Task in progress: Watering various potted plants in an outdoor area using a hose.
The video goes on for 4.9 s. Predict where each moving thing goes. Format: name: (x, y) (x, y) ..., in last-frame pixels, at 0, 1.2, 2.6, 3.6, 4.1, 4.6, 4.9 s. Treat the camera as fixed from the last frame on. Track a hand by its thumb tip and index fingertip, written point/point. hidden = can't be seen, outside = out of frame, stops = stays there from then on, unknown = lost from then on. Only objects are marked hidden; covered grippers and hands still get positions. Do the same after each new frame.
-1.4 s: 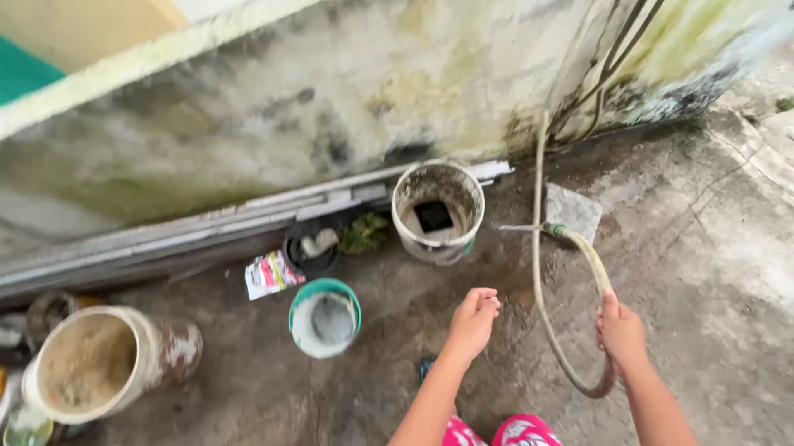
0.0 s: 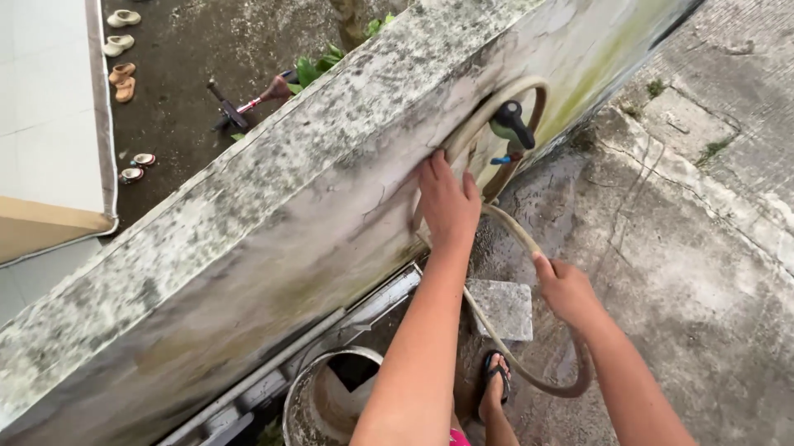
beige garden hose with green nozzle: (521, 235) (469, 203) outside outside outside outside outside
left hand: (466, 170)/(438, 153) (446, 247)/(435, 266) outside outside outside outside outside
right hand: (537, 255)/(543, 280) (524, 261)/(538, 252) outside outside outside outside outside

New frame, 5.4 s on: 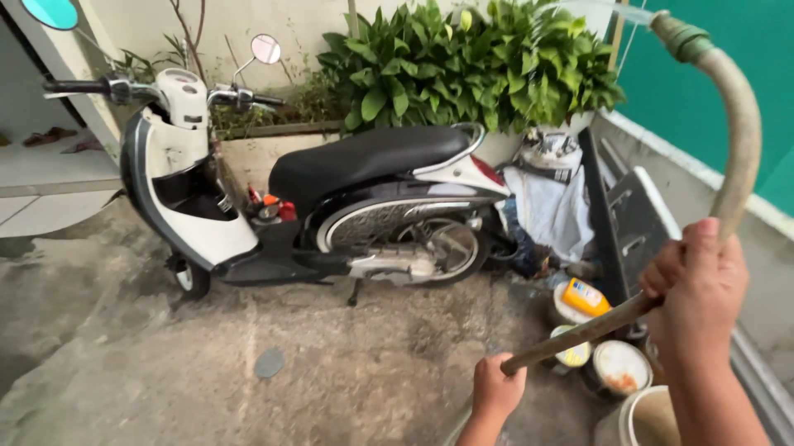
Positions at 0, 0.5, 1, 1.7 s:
beige garden hose with green nozzle: (734, 198) (667, 189) (605, 221) (500, 210)
left hand: (523, 366)/(516, 375) (532, 341)/(518, 348) (552, 246)/(569, 246) (508, 243)/(510, 248)
right hand: (710, 223)/(689, 245) (651, 211)/(637, 226) (585, 264)/(573, 268) (539, 269)/(527, 260)

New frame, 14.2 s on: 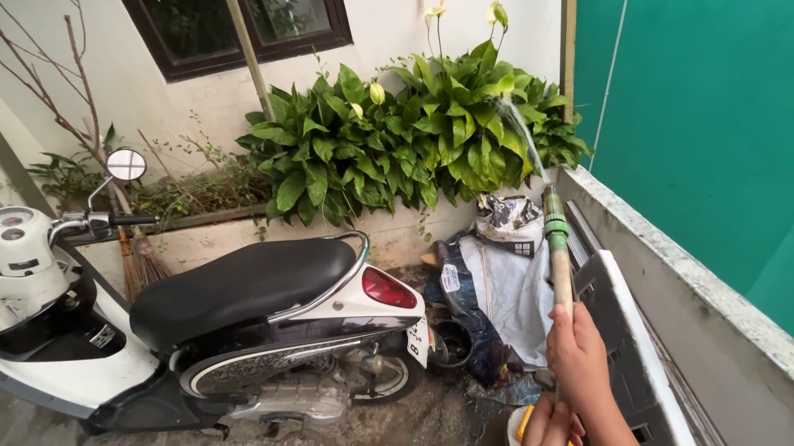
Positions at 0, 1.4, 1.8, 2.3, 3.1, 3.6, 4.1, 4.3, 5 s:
beige garden hose with green nozzle: (563, 285) (558, 278) (553, 279) (541, 285) (487, 279) (486, 276) (529, 281) (537, 282) (538, 277)
left hand: (560, 405)/(570, 416) (560, 396)/(572, 404) (557, 398)/(566, 406) (551, 403)/(559, 410) (499, 394)/(508, 398) (493, 385)/(506, 395) (528, 392)/(544, 401) (533, 392)/(548, 404) (534, 390)/(548, 401)
right hand: (558, 309)/(552, 323) (554, 299)/(547, 311) (550, 301)/(542, 313) (538, 306)/(532, 320) (484, 299)/(479, 310) (488, 295)/(478, 306) (531, 300)/(519, 312) (541, 302)/(527, 312) (541, 298)/(528, 309)

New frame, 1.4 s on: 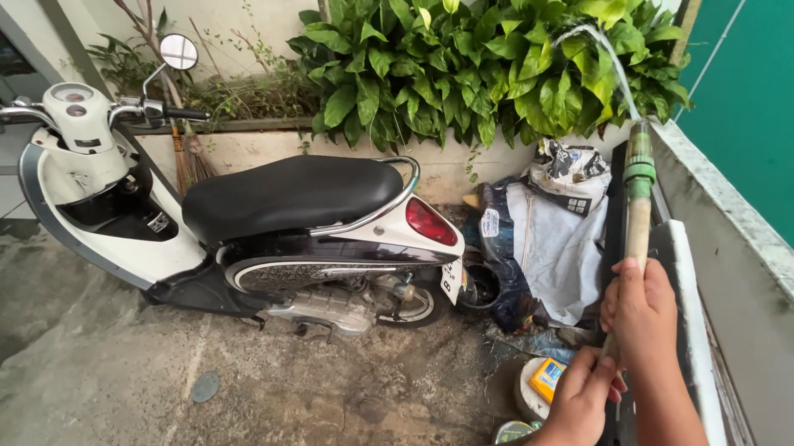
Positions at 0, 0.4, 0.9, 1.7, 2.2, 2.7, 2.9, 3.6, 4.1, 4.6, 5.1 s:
beige garden hose with green nozzle: (638, 238) (630, 238) (612, 244) (551, 229) (550, 226) (600, 237) (609, 239) (613, 234) (651, 238) (628, 230) (628, 232)
left hand: (609, 358)/(621, 369) (603, 360)/(612, 369) (595, 363)/(603, 371) (541, 346)/(550, 351) (536, 337)/(548, 348) (574, 349)/(589, 360) (580, 350)/(593, 364) (582, 349)/(594, 362) (611, 357)/(625, 370) (600, 351)/(616, 364) (601, 350)/(614, 364)
right hand: (630, 260)/(616, 271) (623, 262)/(610, 273) (607, 265)/(595, 278) (545, 249)/(537, 260) (550, 246)/(536, 256) (599, 257)/(582, 268) (610, 261)/(591, 269) (613, 256)/(593, 266) (651, 262)/(630, 270) (631, 253)/(611, 264) (630, 253)/(610, 263)

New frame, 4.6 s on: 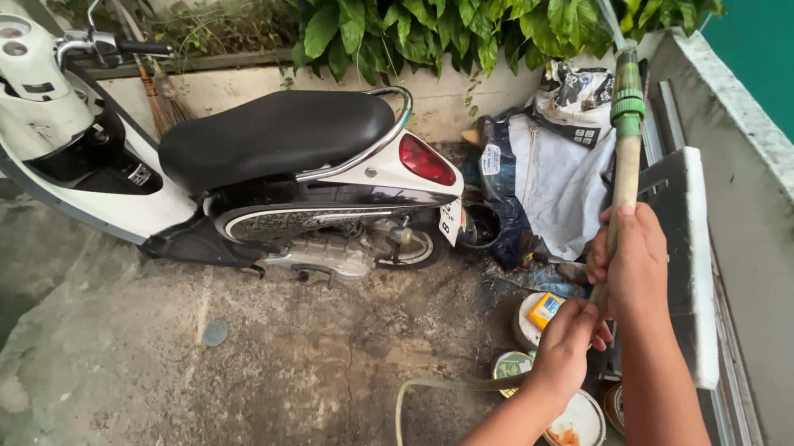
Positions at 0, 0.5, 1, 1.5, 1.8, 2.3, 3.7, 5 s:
beige garden hose with green nozzle: (625, 181) (625, 183) (648, 179) (685, 200) (706, 202) (737, 201) (674, 191) (566, 157)
left hand: (590, 308)/(606, 320) (590, 306)/(603, 319) (601, 304)/(613, 316) (626, 321)/(637, 337) (642, 327)/(652, 341) (661, 325)/(671, 342) (615, 313)/(626, 326) (542, 276)/(555, 281)
right hand: (627, 207)/(606, 219) (627, 207)/(604, 218) (650, 208)/(625, 215) (683, 226)/(657, 234) (705, 229)/(676, 236) (736, 228)/(705, 233) (672, 216)/(646, 224) (566, 182)/(549, 192)

